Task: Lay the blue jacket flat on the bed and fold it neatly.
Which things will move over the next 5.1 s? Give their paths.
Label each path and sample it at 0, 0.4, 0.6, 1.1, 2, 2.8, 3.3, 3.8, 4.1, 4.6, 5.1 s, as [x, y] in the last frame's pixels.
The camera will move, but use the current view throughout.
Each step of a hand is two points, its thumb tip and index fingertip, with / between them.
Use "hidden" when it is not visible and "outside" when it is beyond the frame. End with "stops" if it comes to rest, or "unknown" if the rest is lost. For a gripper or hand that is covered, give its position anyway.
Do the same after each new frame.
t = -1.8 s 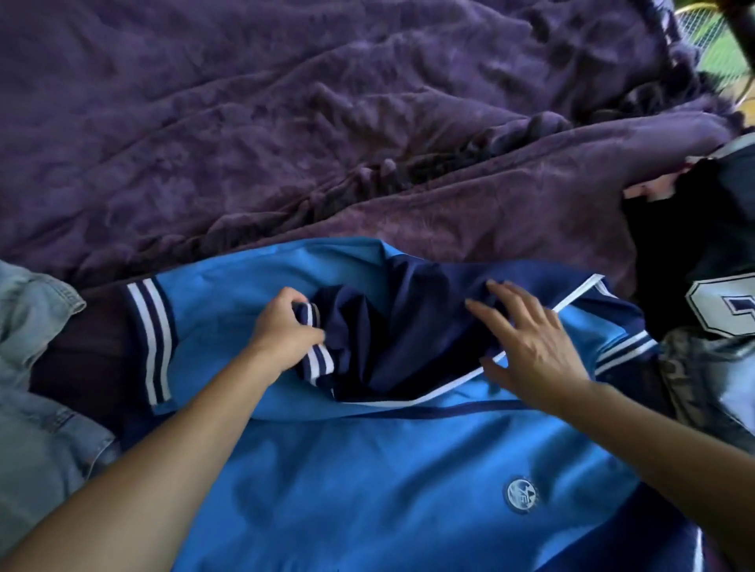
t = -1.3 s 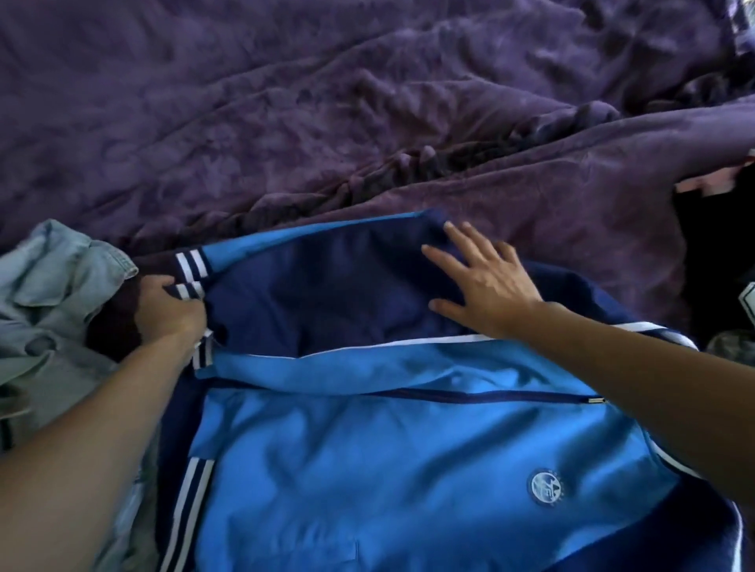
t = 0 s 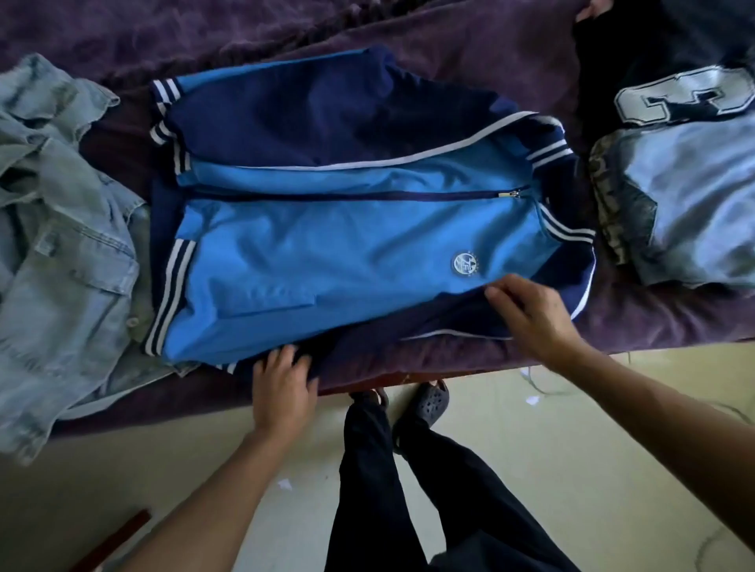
blue track jacket with navy sleeves: [372, 212] [361, 239] [349, 228] [355, 213] [326, 111] [367, 93] [365, 91] [266, 93] [278, 132] [199, 70] [82, 75]
left hand: [311, 395]/[303, 370] [210, 370]/[213, 362] [227, 291]/[217, 261] [256, 347]/[268, 302] [205, 99]/[209, 98] [298, 146]/[292, 114] [329, 168]/[332, 141] [255, 166]/[259, 147] [333, 202]/[336, 179] [261, 165]/[272, 155] [77, 130]/[85, 123]
right hand: [487, 289]/[487, 301] [475, 303]/[505, 324] [482, 253]/[495, 260] [463, 338]/[450, 294] [464, 99]/[482, 108] [538, 111]/[572, 79] [539, 109]/[560, 109] [327, 196]/[321, 181] [402, 136]/[431, 139] [274, 82]/[299, 65] [185, 150]/[173, 143]

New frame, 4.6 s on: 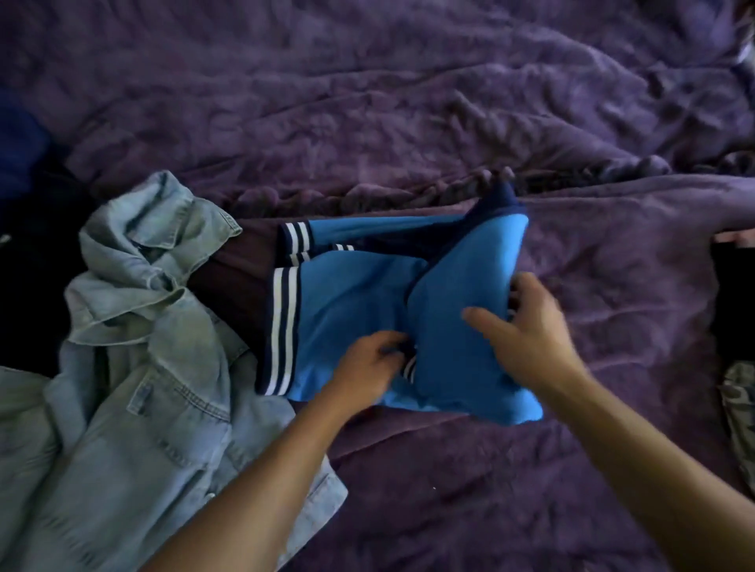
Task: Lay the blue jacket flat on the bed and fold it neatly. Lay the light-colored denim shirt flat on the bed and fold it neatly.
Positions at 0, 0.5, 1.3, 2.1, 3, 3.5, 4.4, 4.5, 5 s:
blue track jacket with navy sleeves: [407, 313] [288, 313] [329, 313] outside outside outside hidden hidden hidden
light sleeveless denim shirt: [171, 383] [171, 383] [171, 383] [171, 383] [171, 383] [171, 383] [171, 383] [171, 383] [199, 421]
left hand: [401, 355]/[412, 343] [228, 314]/[231, 296] [320, 296]/[288, 265] outside outside outside outside outside outside
right hand: [464, 311]/[494, 299] [325, 330]/[310, 316] [373, 315]/[408, 281] outside outside outside outside outside/[203, 559] [127, 376]/[151, 345]

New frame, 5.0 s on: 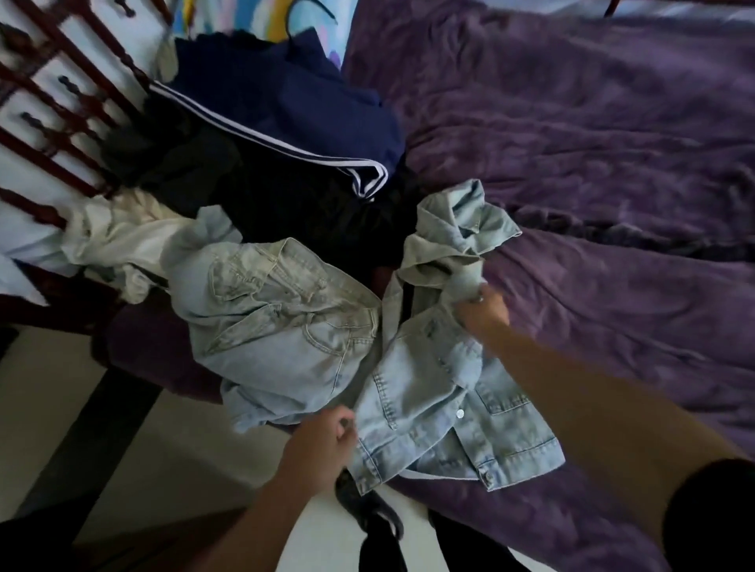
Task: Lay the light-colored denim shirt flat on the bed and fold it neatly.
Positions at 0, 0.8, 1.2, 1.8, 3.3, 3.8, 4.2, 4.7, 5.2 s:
light sleeveless denim shirt: [446, 360] [437, 371] [409, 364] [395, 299] [199, 87] [268, 180] [119, 56] [280, 37] [722, 390]
left hand: [355, 423]/[355, 415] [385, 346]/[384, 346] [301, 315]/[308, 300] [279, 273]/[241, 223] unknown
right hand: [458, 306]/[467, 293] [493, 373]/[494, 363] [386, 262]/[372, 207] [240, 115]/[252, 80] unknown

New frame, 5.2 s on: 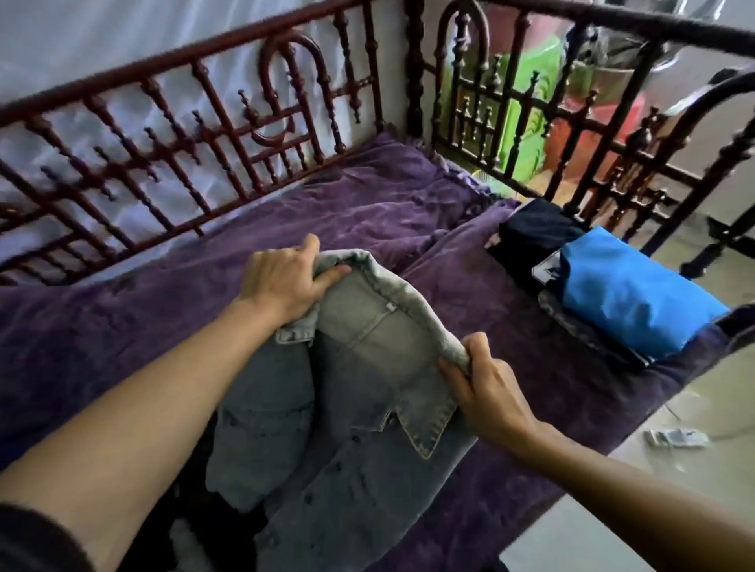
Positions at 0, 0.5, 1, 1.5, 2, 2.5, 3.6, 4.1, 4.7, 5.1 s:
light sleeveless denim shirt: [342, 419] [435, 399] [418, 401] [407, 398] [398, 381] [399, 373] [416, 385] [420, 382] [410, 369] [408, 372]
left hand: [347, 267]/[309, 260] [466, 280]/[450, 270] [323, 399]/[314, 399] [282, 399]/[278, 400] [303, 373]/[293, 378] [283, 388]/[280, 393] [369, 379]/[360, 365] [345, 421]/[340, 408] [327, 415]/[315, 409] [332, 507]/[319, 518]
right hand: [443, 360]/[465, 361] [539, 351]/[555, 354] [455, 309]/[458, 302] [374, 337]/[385, 338] [385, 341]/[380, 326] [409, 329]/[407, 327] [472, 260]/[473, 257] [461, 348]/[455, 342] [475, 350]/[479, 343] [479, 445]/[503, 464]

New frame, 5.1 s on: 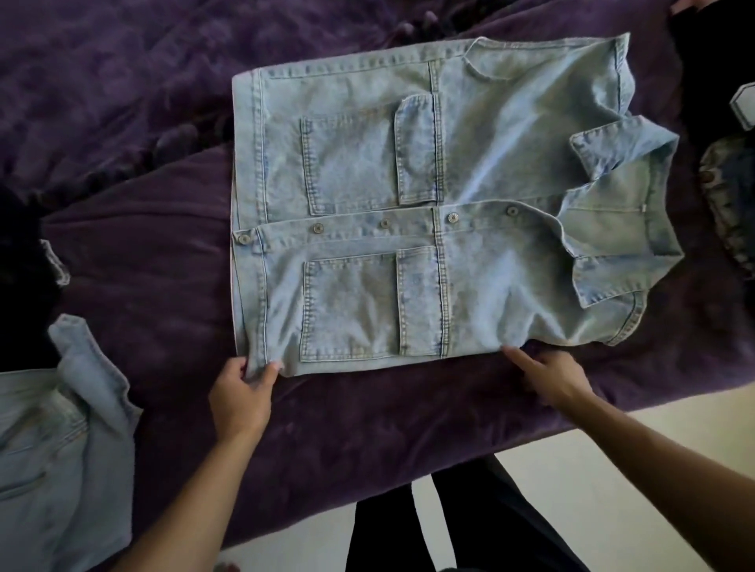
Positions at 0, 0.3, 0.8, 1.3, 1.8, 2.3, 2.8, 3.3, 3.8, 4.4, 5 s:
light sleeveless denim shirt: [439, 212] [433, 222] [446, 231] [446, 227] [448, 120] [447, 129] [447, 128] [414, 97] [385, 135] [282, 108] [246, 144]
left hand: [277, 362]/[258, 368] [246, 369]/[231, 382] [331, 395]/[349, 345] [270, 400]/[289, 369] [212, 107]/[211, 109] [358, 168]/[357, 136] [442, 185]/[442, 151] [378, 192]/[369, 176] [430, 193]/[413, 171] [300, 211]/[309, 201] [245, 154]/[209, 139]
right hand: [504, 346]/[525, 377] [501, 330]/[509, 350] [546, 384]/[533, 313] [598, 365]/[579, 337] [628, 66]/[642, 75] [569, 132]/[573, 109] [611, 114]/[632, 106] [495, 64]/[516, 64] [500, 115]/[515, 114] [310, 101]/[329, 45] [313, 135]/[333, 88]

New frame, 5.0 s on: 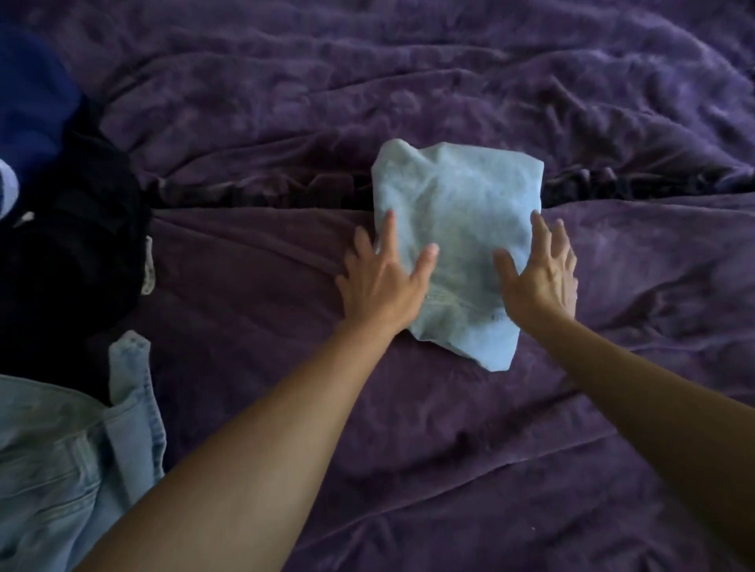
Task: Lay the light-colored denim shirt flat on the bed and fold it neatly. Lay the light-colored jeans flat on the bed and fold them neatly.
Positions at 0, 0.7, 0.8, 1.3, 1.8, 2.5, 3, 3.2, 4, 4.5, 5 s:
light sleeveless denim shirt: [458, 248] [489, 296] [531, 326] outside outside outside outside outside hidden hidden hidden
left hand: [434, 248]/[390, 211] [453, 271]/[419, 237] [483, 300]/[443, 260] [710, 360]/[659, 317] outside outside outside outside unknown
right hand: [498, 249]/[534, 213] [513, 292]/[549, 267] [544, 322]/[582, 292] outside outside outside outside outside unknown

